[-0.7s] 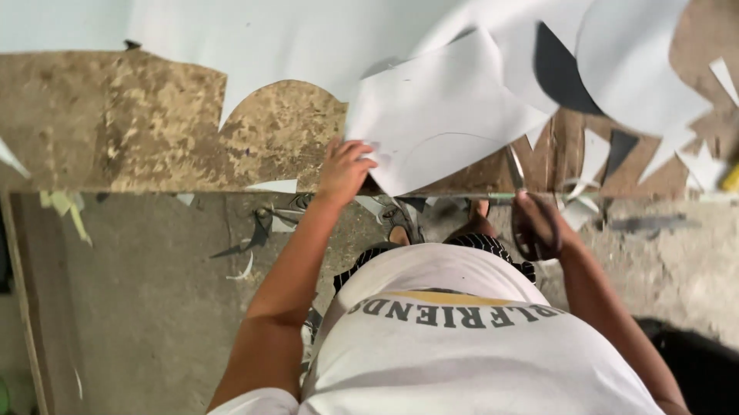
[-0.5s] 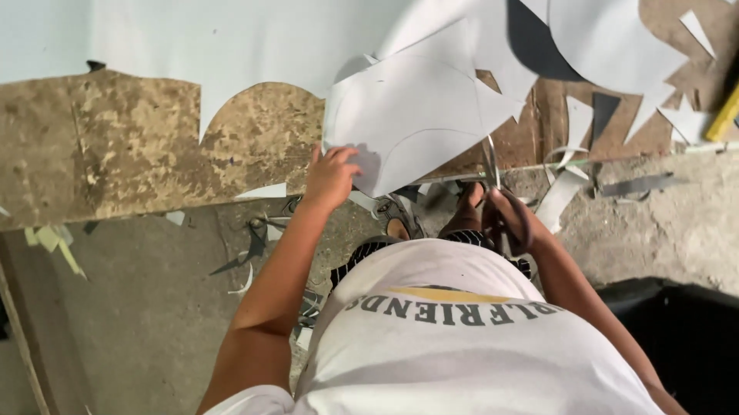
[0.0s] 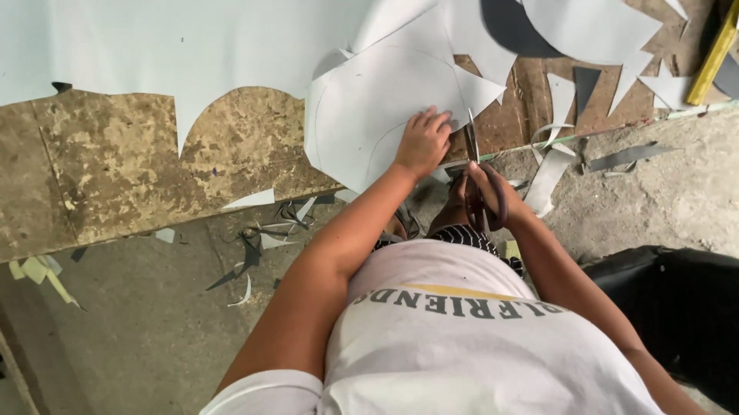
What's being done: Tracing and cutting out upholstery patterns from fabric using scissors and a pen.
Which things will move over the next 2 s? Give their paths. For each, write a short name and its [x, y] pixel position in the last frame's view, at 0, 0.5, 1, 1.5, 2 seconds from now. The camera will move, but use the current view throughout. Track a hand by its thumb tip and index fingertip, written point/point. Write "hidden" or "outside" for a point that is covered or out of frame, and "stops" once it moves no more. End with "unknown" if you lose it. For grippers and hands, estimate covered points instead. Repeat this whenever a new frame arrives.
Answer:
large scissors with dark handles: [478, 173] [477, 177] [479, 172] [483, 166] [502, 172]
light gray fabric piece with traced curves: [393, 101] [396, 114] [398, 119] [398, 122] [411, 115]
light gray triangular fabric offcut: hidden [487, 117] [497, 138] stops
left hand: [450, 139]/[447, 131] [455, 157]/[452, 153] [457, 174]/[454, 164] [444, 169]/[465, 151] [441, 177]/[469, 170]
right hand: [461, 161]/[458, 187] [464, 166]/[459, 187] [464, 160]/[460, 189] [479, 153]/[474, 169] [487, 168]/[491, 175]

